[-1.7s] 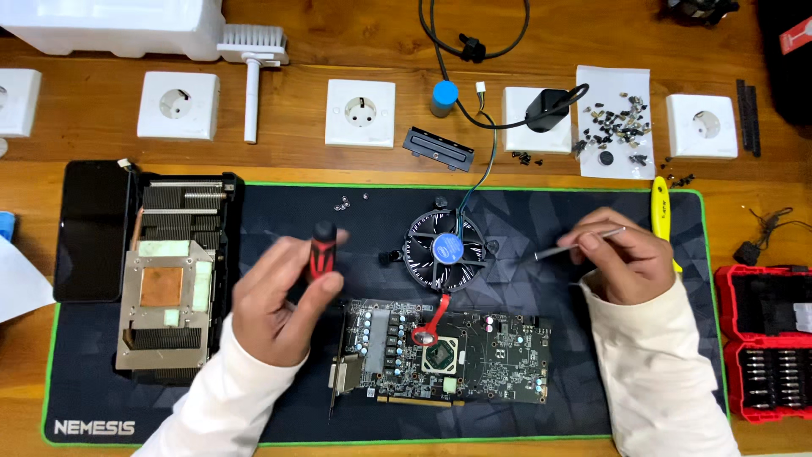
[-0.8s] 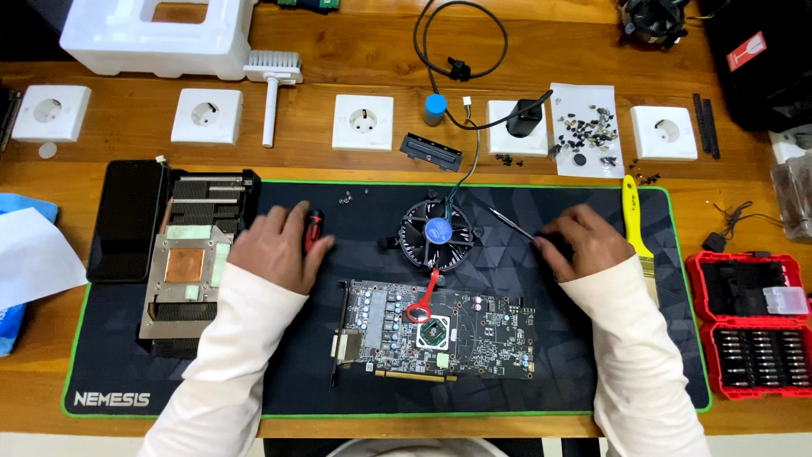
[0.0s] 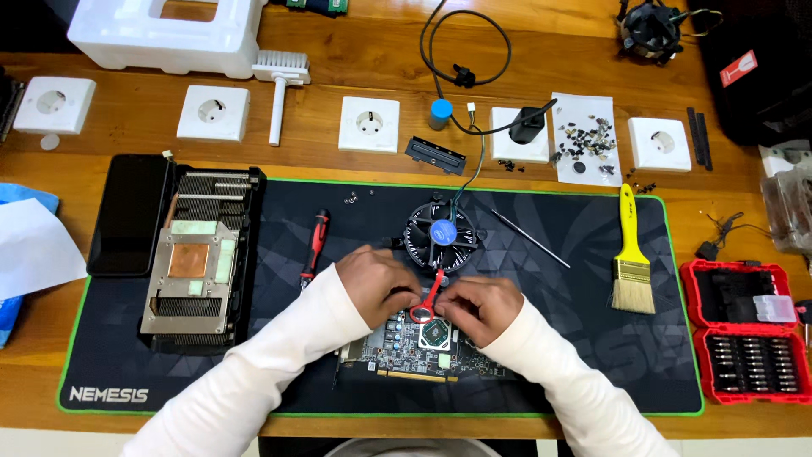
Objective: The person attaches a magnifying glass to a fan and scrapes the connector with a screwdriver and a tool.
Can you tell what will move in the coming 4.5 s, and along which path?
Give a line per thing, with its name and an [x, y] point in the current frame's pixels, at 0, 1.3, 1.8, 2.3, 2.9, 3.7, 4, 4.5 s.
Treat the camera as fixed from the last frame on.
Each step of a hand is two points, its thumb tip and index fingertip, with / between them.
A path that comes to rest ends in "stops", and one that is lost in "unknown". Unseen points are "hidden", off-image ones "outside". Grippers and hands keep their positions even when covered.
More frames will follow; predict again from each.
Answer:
red magnifying glass with tweezers: [429, 302] [432, 308] [438, 305] [448, 306] [459, 314] [451, 314] stops
left hand: [418, 297]/[418, 299] [433, 305]/[423, 305] [436, 298]/[434, 300] [447, 295]/[445, 302] [460, 289]/[459, 292] [453, 284]/[451, 294] stops
right hand: [440, 307]/[439, 310] [440, 309]/[438, 310] [445, 307]/[446, 313] [434, 325]/[451, 320] [455, 335]/[461, 313] [452, 332]/[456, 310] [443, 337]/[458, 312] [445, 335]/[456, 313]

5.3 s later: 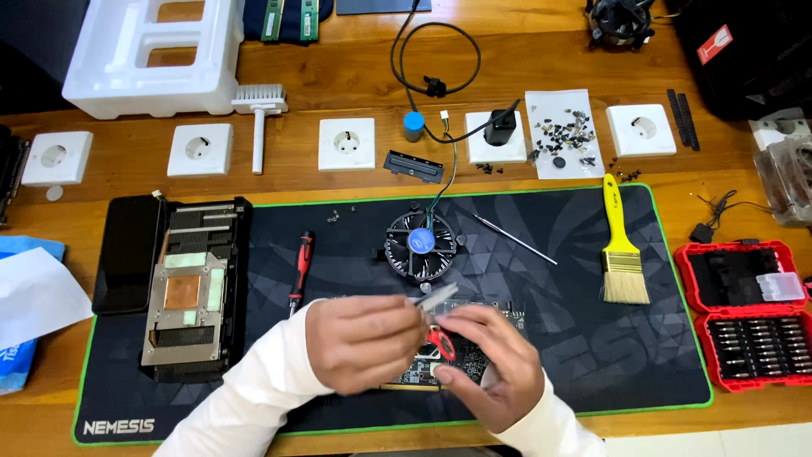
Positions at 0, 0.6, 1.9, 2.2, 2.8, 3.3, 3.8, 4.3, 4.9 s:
red magnifying glass with tweezers: [436, 335] [433, 363] [421, 371] [418, 365] [422, 368] [419, 359] [423, 336] [418, 319] [418, 321]
left hand: [418, 353]/[423, 339] [401, 377]/[390, 353] [415, 368]/[399, 361] [380, 359]/[396, 353] [398, 365]/[401, 361] [395, 351]/[403, 346] [408, 333]/[387, 328] [407, 313]/[387, 308] [419, 326]/[414, 314]
right hand: [441, 367]/[441, 322] [447, 373]/[459, 347] [431, 373]/[441, 361] [428, 370]/[435, 356] [446, 379]/[443, 357] [445, 374]/[442, 352] [437, 359]/[455, 312] [437, 341]/[443, 309] [438, 330]/[443, 321]

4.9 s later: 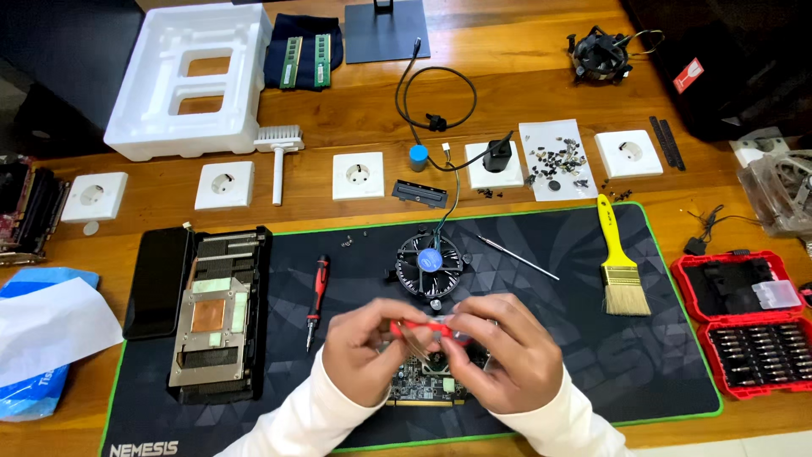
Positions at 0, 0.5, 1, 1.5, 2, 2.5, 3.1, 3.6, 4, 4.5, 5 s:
red and black screwdriver: [317, 301] [317, 301] [317, 301] [317, 301] [317, 301] [317, 301] [317, 301] [317, 301] [319, 270] [310, 275] [350, 263]
thin metal scraping tool: [519, 258] [519, 258] [519, 258] [519, 258] [519, 258] [519, 258] [519, 258] [519, 258] [508, 252] [516, 243] [551, 258]
left hand: [428, 334]/[423, 324] [422, 321]/[418, 324] [422, 308]/[419, 312] [430, 314]/[426, 318] [433, 311]/[426, 318] [432, 311]/[428, 319] [428, 314]/[423, 314] [411, 299]/[406, 305] [328, 286]/[315, 280] [319, 282]/[307, 270] [355, 262]/[344, 237]
right hand: [446, 335]/[449, 327] [435, 345]/[434, 332] [502, 281]/[499, 285] [491, 289]/[488, 293] [484, 293]/[482, 294] [484, 290]/[482, 291] [483, 291]/[481, 290] [501, 278]/[497, 279] [523, 261]/[526, 246] [524, 256]/[514, 254] [546, 262]/[534, 262]

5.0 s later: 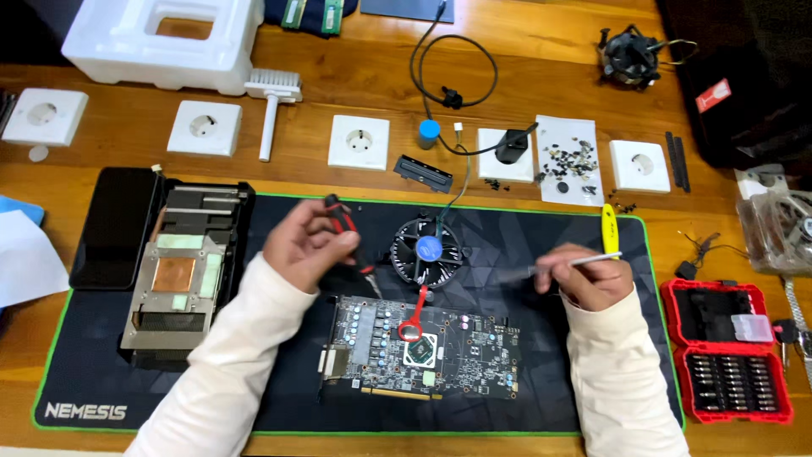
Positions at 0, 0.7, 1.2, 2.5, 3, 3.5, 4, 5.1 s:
red and black screwdriver: [351, 242] [356, 273] [367, 276] [373, 269] stops
thin metal scraping tool: [562, 265] [469, 300] [464, 302] stops
left hand: [352, 238]/[342, 208] [384, 269]/[377, 244] [386, 278]/[384, 252] stops
right hand: [554, 268]/[541, 266] [484, 299]/[476, 297] [475, 304]/[467, 303] stops

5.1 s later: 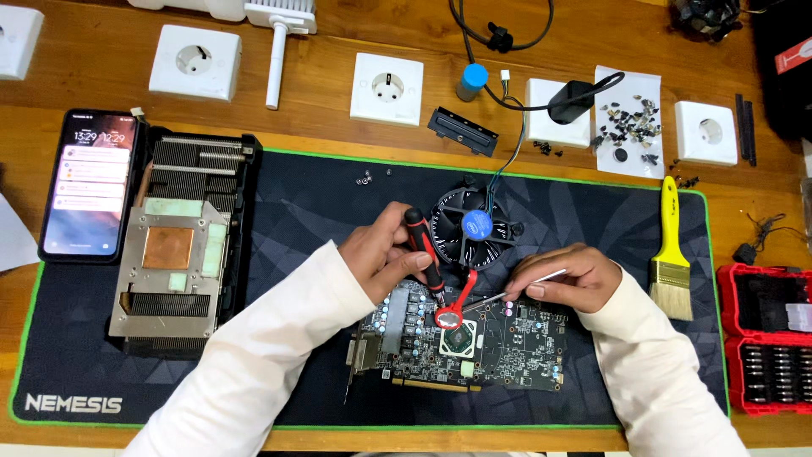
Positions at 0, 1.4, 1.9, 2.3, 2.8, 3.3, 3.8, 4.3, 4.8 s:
thin metal scraping tool: [514, 291] [520, 280] [517, 277] [516, 278] [518, 276] [518, 276] [518, 275] [532, 268] [543, 266]
left hand: [426, 257]/[427, 227] [428, 256]/[425, 228] [431, 259]/[427, 230] [431, 257]/[431, 229] [429, 257]/[429, 228] [428, 255]/[428, 227] [427, 254]/[425, 228] [416, 243]/[413, 220] [417, 248]/[417, 227]
right hand: [529, 292]/[514, 292] [531, 288]/[514, 292] [529, 285]/[513, 291] [530, 287]/[514, 292] [530, 284]/[512, 289] [530, 285]/[513, 289] [529, 284]/[514, 288] [540, 273]/[529, 277] [530, 279]/[522, 281]

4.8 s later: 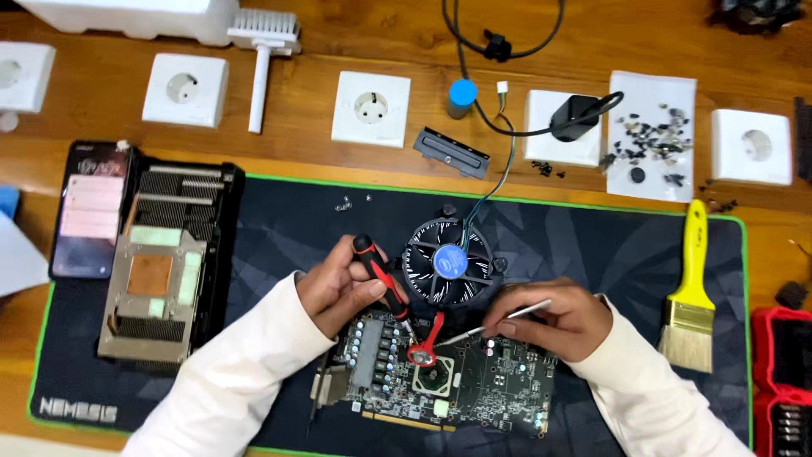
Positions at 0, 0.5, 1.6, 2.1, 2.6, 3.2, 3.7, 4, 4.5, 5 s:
red and black screwdriver: [386, 283] [398, 281] [365, 281] [382, 350] [322, 307] [372, 363] [415, 343] [423, 342] stops
thin metal scraping tool: [496, 324] [544, 301] [512, 347] [439, 443] [557, 319] [508, 319] stops
left hand: [380, 285]/[385, 260] [392, 279]/[395, 266] [359, 277]/[363, 249] [378, 350]/[388, 325] [315, 301]/[325, 275] [366, 352]/[377, 343] [421, 350]/[425, 320] [419, 348]/[425, 323] [420, 344]/[432, 315] [426, 343]/[431, 316]
right hand: [496, 327]/[488, 328] [534, 297]/[512, 312] [523, 318]/[511, 337] [503, 360]/[491, 400] [598, 281]/[581, 278] [546, 297]/[555, 302] [431, 363]/[458, 368] [435, 360]/[451, 357] [439, 359]/[435, 359] [442, 359]/[455, 368]

